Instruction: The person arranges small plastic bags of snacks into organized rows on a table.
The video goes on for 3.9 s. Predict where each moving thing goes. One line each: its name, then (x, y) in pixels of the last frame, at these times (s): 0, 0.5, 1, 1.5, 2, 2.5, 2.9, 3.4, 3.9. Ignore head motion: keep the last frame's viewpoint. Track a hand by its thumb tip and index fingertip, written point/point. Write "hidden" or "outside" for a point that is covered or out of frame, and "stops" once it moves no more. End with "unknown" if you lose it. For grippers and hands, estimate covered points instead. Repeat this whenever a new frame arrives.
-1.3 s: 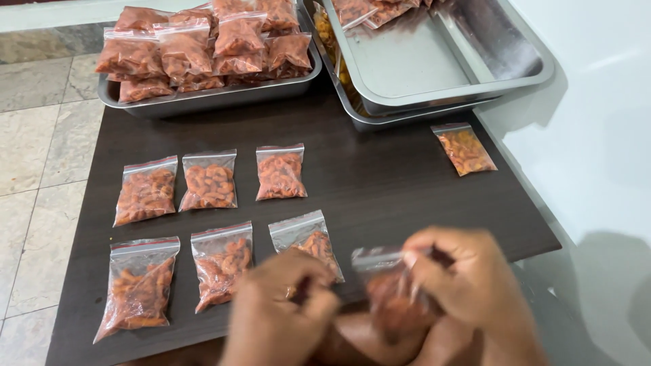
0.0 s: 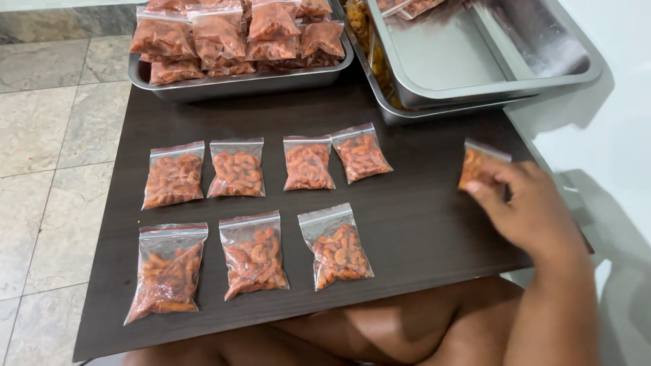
small zip bag of yellow-orange snacks: (482, 170) (411, 275) (403, 329) (421, 319) (456, 330) (448, 339) (431, 317) (411, 323) (407, 268)
right hand: (474, 187)/(479, 172) (417, 285)/(437, 291) (422, 310)/(431, 321) (412, 328)/(413, 268) (415, 310)/(400, 308) (448, 289)/(440, 295) (421, 356)/(399, 284) (417, 280)/(416, 291) (416, 269)/(438, 240)

